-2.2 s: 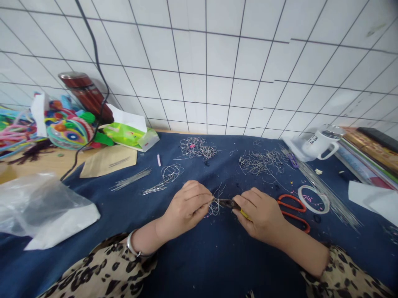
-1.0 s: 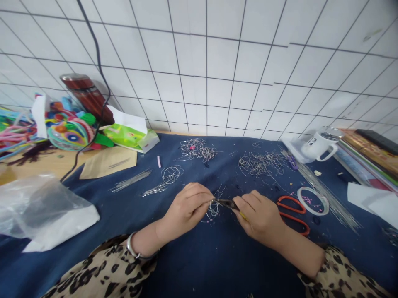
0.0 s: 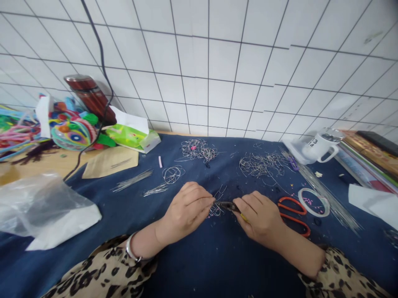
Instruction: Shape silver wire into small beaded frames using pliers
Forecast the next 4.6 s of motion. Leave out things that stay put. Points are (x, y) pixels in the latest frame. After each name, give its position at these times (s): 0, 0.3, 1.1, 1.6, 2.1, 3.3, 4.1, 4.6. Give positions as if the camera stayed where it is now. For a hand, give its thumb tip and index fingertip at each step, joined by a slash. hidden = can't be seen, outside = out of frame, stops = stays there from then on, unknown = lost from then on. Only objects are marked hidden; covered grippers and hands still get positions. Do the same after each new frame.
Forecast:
yellow-handled pliers: (236, 209) (236, 209) (236, 210) (240, 200) (239, 200) (242, 197) stops
beaded silver wire frame: (215, 206) (214, 207) (214, 209) (211, 212) (210, 207) (215, 219) (217, 222) (219, 223)
left hand: (209, 205)/(216, 202) (208, 205)/(215, 203) (209, 206)/(215, 206) (213, 201)/(214, 207) (214, 198)/(215, 203) (221, 207)/(222, 213) (216, 205)/(219, 206) (214, 208)/(215, 212)
right hand: (237, 213)/(234, 202) (236, 214)/(233, 203) (237, 215)/(234, 205) (239, 205)/(237, 198) (238, 208)/(237, 195) (229, 210)/(226, 208) stops

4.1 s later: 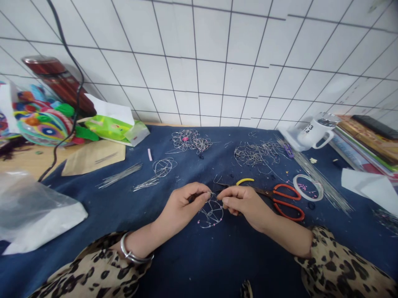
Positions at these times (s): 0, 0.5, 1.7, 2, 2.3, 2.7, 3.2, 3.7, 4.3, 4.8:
beaded silver wire frame: (210, 213) (213, 213) (219, 219) (218, 220) (218, 219) (218, 217) (220, 213) (223, 217) stops
left hand: (209, 195)/(213, 196) (207, 198)/(208, 202) (207, 201)/(207, 207) (205, 202)/(207, 208) (204, 204)/(206, 211) (202, 204)/(206, 209) (211, 205)/(212, 210) (215, 206)/(214, 212) (214, 207)/(212, 213) (213, 208)/(210, 214)

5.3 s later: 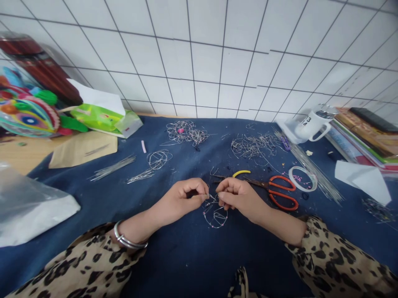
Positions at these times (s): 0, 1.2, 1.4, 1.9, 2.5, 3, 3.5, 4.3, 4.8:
beaded silver wire frame: (215, 212) (215, 209) (215, 210) (212, 204) (212, 197) (211, 199) (212, 198) stops
left hand: (208, 196)/(204, 202) (207, 196)/(208, 200) (207, 196)/(208, 200) (206, 192)/(204, 197) (207, 188)/(205, 193) (205, 190)/(205, 195) (205, 193)/(207, 199) (199, 197)/(201, 204) (196, 202)/(195, 208)
right hand: (219, 195)/(218, 192) (215, 204)/(210, 192) (213, 205)/(212, 191) (214, 203)/(214, 190) (217, 197)/(215, 191) stops

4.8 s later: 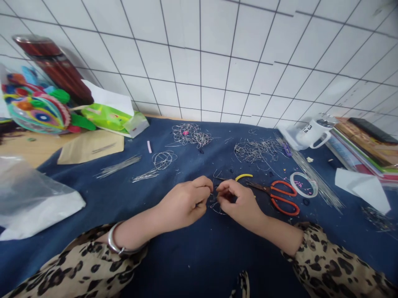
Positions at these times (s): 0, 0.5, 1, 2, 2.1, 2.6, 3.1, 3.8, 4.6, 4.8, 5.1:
left hand: (201, 202)/(201, 208) (201, 201)/(200, 207) (196, 202)/(200, 208) (205, 199)/(203, 205) (205, 199)/(204, 204) (208, 199)/(208, 202) (208, 200)/(208, 203) (208, 194)/(210, 196) (209, 187)/(207, 195) (208, 190)/(206, 196) (208, 189)/(203, 199)
right hand: (221, 198)/(217, 191) (220, 199)/(217, 195) (219, 199)/(218, 196) (219, 203)/(214, 200) (219, 203)/(214, 200) (219, 202)/(214, 200) (222, 201)/(215, 200) (225, 196)/(217, 195) (225, 196)/(219, 190) (224, 196)/(219, 192) (224, 197)/(219, 195)

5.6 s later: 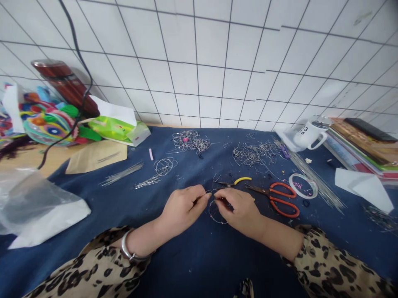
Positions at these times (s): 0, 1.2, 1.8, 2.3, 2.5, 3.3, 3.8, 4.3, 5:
left hand: (207, 195)/(200, 205) (210, 197)/(209, 197) (207, 203)/(202, 214) (209, 204)/(206, 209) (208, 203)/(207, 208) (206, 197)/(208, 199) (211, 190)/(211, 194) (212, 190)/(211, 191) (208, 190)/(208, 191)
right hand: (220, 201)/(215, 199) (224, 197)/(220, 192) (224, 201)/(218, 198) (222, 199)/(220, 196) (221, 199)/(219, 194) (220, 201)/(218, 197) (220, 200)/(218, 196) (219, 197)/(217, 194) (220, 198)/(214, 197)

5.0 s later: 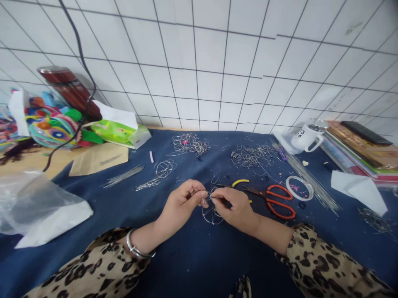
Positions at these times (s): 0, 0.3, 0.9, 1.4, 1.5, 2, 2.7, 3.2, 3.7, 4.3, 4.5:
beaded silver wire frame: (213, 209) (216, 202) (216, 200) (214, 206) (213, 206) (214, 206) (215, 208) (213, 208) stops
right hand: (217, 200)/(211, 199) (221, 194)/(214, 193) (221, 194)/(216, 192) (217, 198)/(214, 192) (217, 199)/(214, 194) (219, 197)/(215, 189) (223, 198)/(212, 189) (220, 198)/(210, 192) (219, 199)/(209, 191) (218, 201)/(209, 191) (217, 200)/(211, 188)

